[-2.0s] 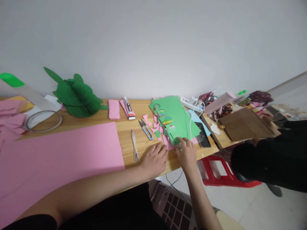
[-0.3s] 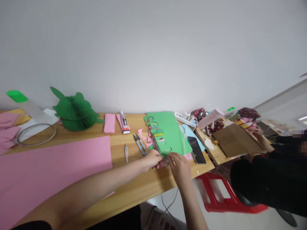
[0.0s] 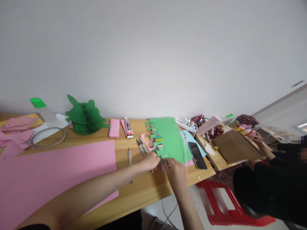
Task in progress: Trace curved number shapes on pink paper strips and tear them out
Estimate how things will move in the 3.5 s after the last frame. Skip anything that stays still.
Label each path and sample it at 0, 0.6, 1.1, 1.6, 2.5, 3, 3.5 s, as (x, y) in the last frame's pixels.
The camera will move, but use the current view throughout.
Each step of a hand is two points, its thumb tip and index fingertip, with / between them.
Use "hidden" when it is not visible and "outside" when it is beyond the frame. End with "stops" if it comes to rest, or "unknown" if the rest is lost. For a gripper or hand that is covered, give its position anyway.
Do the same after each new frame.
large pink paper sheet: (60, 176) (60, 176) (60, 176) (50, 192) (7, 212) outside (90, 190)
green paper sheet with cutouts: (169, 139) (169, 138) (169, 140) (162, 144) stops
white pen: (130, 160) (130, 160) (130, 160) (126, 160) (122, 171) (125, 160) (168, 163)
left hand: (165, 162)/(162, 162) (163, 153)/(160, 150) (109, 157)/(111, 155) (31, 172)/(29, 159) outside outside (68, 169)/(68, 157)
right hand: (167, 159)/(164, 164) (164, 157)/(160, 160) (153, 160)/(154, 154) (132, 166)/(130, 159) (120, 163)/(123, 178) (120, 164)/(130, 161) (156, 161)/(161, 158)

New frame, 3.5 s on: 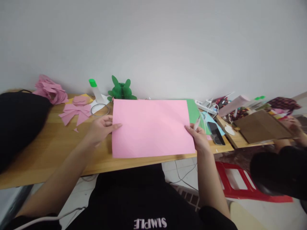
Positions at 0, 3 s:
large pink paper sheet: (153, 128) (119, 141)
left hand: (125, 125)/(120, 121) (97, 135)/(94, 134)

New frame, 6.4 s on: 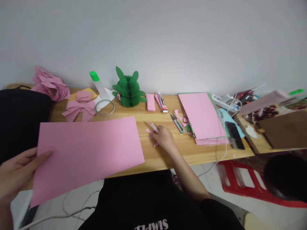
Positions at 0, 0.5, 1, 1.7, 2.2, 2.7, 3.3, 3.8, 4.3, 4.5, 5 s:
white pen: (154, 128) (176, 116) (182, 106) (173, 115) (177, 112) (178, 102) (176, 112) (173, 121) (172, 123) (172, 122) (173, 126)
pink paper number 3: (152, 137) (169, 127) (177, 110) (169, 115) (175, 110) (171, 104) stops
right hand: (148, 131)/(153, 134) (168, 124)/(169, 126) (178, 111)/(178, 112) (174, 121)/(174, 117) (178, 115)/(177, 117) (172, 107)/(174, 107) (173, 103)/(176, 103) (177, 131)/(169, 122) (175, 132)/(167, 127) (176, 130)/(168, 127) (160, 136)/(157, 133)

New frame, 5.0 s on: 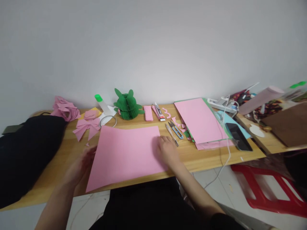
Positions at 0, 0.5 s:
large pink paper sheet: (129, 155) (147, 154)
left hand: (95, 146)/(102, 147) (146, 149)/(151, 141)
right hand: (160, 144)/(157, 141) (161, 136)/(158, 142)

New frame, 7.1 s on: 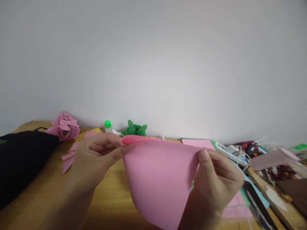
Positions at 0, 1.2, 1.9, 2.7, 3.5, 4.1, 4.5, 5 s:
large pink paper sheet: (161, 182) outside outside hidden outside outside outside outside
left hand: (132, 147)/(129, 147) (150, 212)/(137, 196) (151, 180)/(147, 180) (171, 198)/(155, 197) (159, 190)/(152, 181) outside outside/(160, 204) outside/(159, 202)
right hand: (198, 151)/(196, 152) (303, 214)/(277, 204) (290, 204)/(280, 199) (290, 208)/(287, 211) (231, 222)/outside outside outside outside

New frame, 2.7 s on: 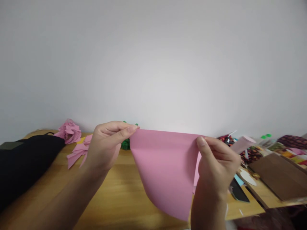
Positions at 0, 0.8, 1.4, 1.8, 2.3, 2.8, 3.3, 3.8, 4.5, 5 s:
large pink paper sheet: (166, 169) (145, 179) (131, 222) (132, 212) (131, 211) (131, 209) (133, 211) (133, 210) (133, 213) (136, 211)
left hand: (140, 129)/(134, 130) (142, 147)/(139, 146) (154, 218)/(156, 207) (155, 211)/(153, 189) (155, 212)/(152, 187) (156, 212)/(152, 188) (155, 211)/(154, 186) (155, 212)/(153, 188) (157, 207)/(158, 186) (136, 210)/(135, 187)
right hand: (196, 138)/(195, 140) (183, 161)/(183, 169) outside outside outside outside (155, 197)/(152, 185) (157, 198)/(157, 183) stops

